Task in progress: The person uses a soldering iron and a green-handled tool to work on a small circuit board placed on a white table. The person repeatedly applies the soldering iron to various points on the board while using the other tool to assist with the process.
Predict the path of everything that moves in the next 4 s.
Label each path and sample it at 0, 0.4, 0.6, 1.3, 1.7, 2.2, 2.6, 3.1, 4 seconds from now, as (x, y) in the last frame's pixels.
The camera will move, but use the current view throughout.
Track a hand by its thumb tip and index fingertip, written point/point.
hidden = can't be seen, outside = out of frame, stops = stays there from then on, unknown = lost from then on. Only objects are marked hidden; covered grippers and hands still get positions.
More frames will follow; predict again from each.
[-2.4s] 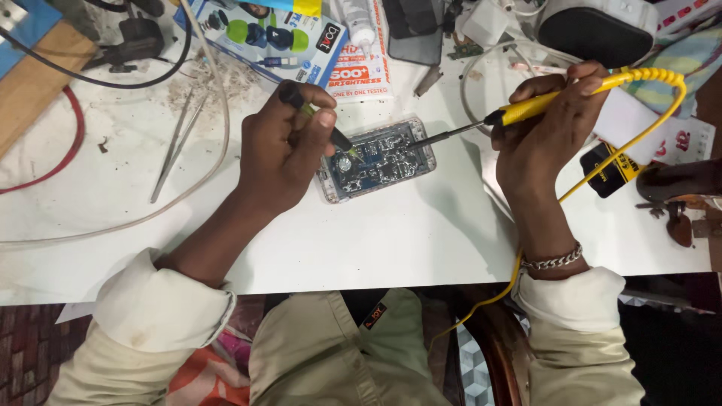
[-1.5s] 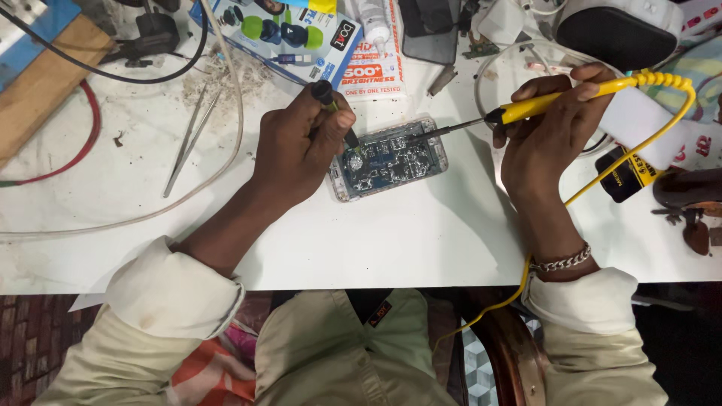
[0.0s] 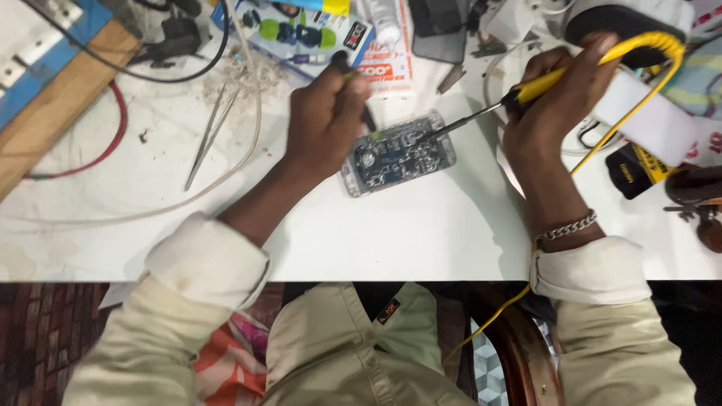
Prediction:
yellow soldering iron: (541, 85) (540, 82) (531, 86) (524, 90) stops
green-handled screwdriver: (355, 90) (359, 97) (363, 101) (372, 104) (371, 103) (370, 102) (363, 98) (369, 96) (369, 103)
left hand: (363, 78)/(366, 92) (371, 95)/(364, 102) (380, 102)/(369, 107) (388, 108)/(375, 107) (386, 107)/(374, 105) (383, 107)/(372, 108) (377, 100)/(369, 103) (383, 101)/(371, 102) (384, 109)/(374, 105)
right hand: (613, 40)/(586, 41) (615, 46)/(582, 41) (599, 52)/(569, 49) (590, 60)/(564, 57) (583, 65)/(559, 56) stops

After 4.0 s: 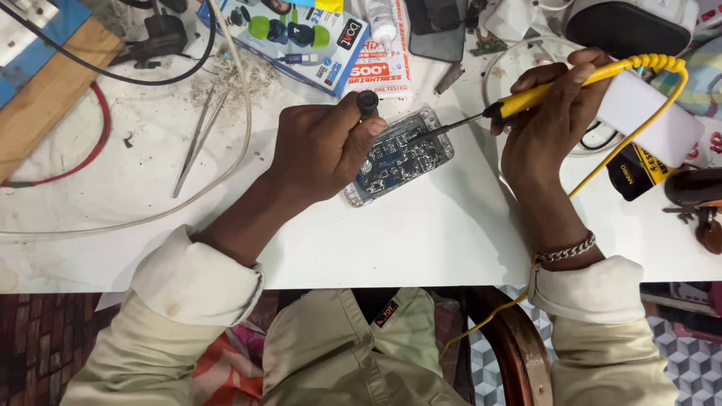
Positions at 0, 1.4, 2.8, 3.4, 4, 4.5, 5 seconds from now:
yellow soldering iron: (528, 98) (553, 100) (545, 94) (542, 101) (541, 106) (533, 104) (543, 100)
phone frame with circuit board: (398, 158) (394, 154) (386, 154) (386, 164) (385, 171) stops
left hand: (383, 123)/(371, 116) (384, 124)/(356, 135) (393, 130)/(364, 133) (393, 126)/(362, 132) (390, 121)/(363, 128) (392, 122)/(365, 129) (387, 116)/(364, 123)
right hand: (592, 70)/(566, 64) (632, 74)/(600, 65) (620, 65)/(585, 60) (615, 65)/(585, 59) (615, 62)/(583, 65) (600, 66)/(570, 65) (615, 62)/(580, 62)

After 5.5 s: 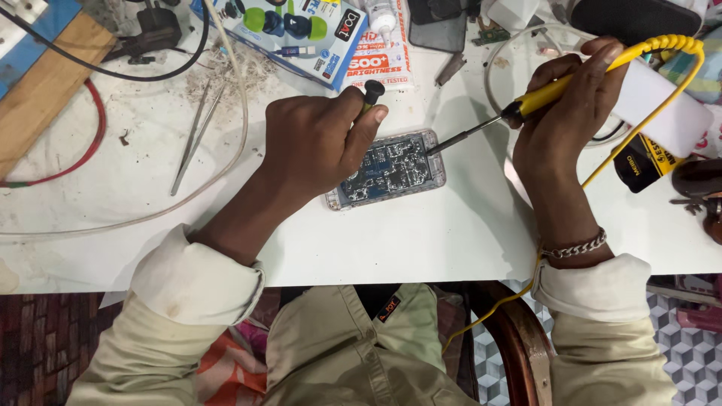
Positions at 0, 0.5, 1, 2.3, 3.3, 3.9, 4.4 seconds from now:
green-handled screwdriver: (368, 104) (368, 102) (364, 101) (354, 95) (352, 92) (354, 96) (364, 105)
left hand: (382, 108)/(354, 123) (381, 107)/(357, 116) (381, 106)/(356, 118) (373, 96)/(350, 101) (373, 95)/(350, 101) (371, 94)/(344, 107) (386, 104)/(365, 112)

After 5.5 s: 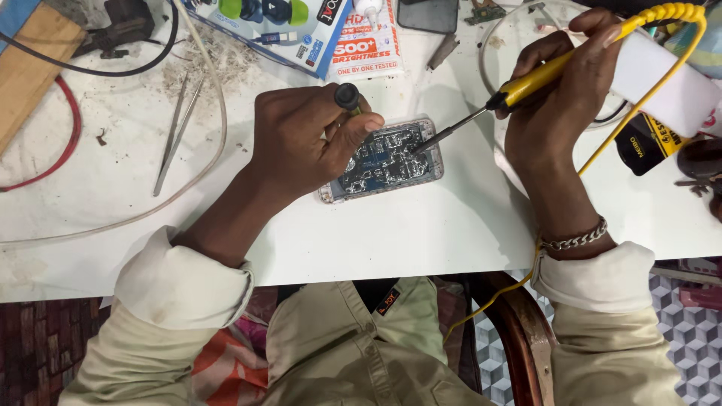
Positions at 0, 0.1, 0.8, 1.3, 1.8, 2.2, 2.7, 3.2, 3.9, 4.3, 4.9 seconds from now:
green-handled screwdriver: (354, 111) (355, 111) (360, 112) (366, 114) (368, 114) (354, 94) (348, 95) (348, 92) (351, 90) stops
left hand: (385, 118)/(361, 114) (386, 120)/(362, 118) (387, 123)/(363, 120) (391, 126)/(354, 130) (393, 125)/(365, 114) (377, 99)/(350, 89) (367, 96)/(357, 93) (366, 94)/(354, 93) (370, 98)/(359, 93) stops
right hand: (616, 41)/(570, 36) (617, 38)/(568, 34) (616, 46)/(573, 36) (615, 47)/(576, 39) (610, 41)/(575, 40) (600, 33)/(573, 42) (615, 33)/(587, 35) (624, 44)/(597, 34) (609, 57)/(585, 38) (605, 62)/(592, 42) (588, 61)/(582, 39)

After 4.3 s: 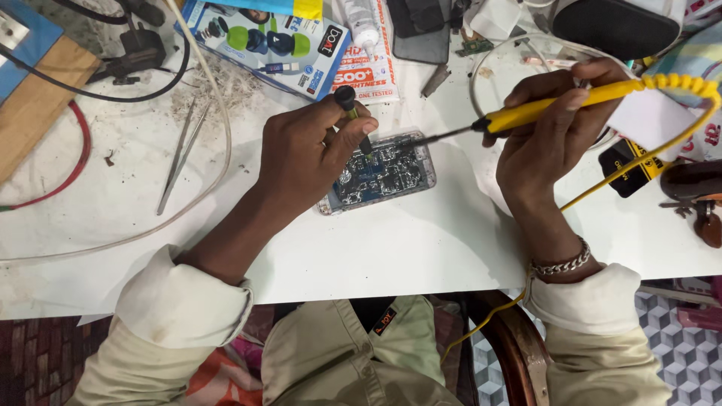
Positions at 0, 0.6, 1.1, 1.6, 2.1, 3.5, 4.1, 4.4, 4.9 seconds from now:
right hand: (586, 95)/(574, 76) (571, 94)/(566, 74) (583, 78)/(568, 70) (587, 82)/(571, 70) (597, 82)/(582, 72) (590, 81)/(573, 68) (595, 79)/(571, 66) (591, 77)/(567, 65) (586, 80)/(564, 65)

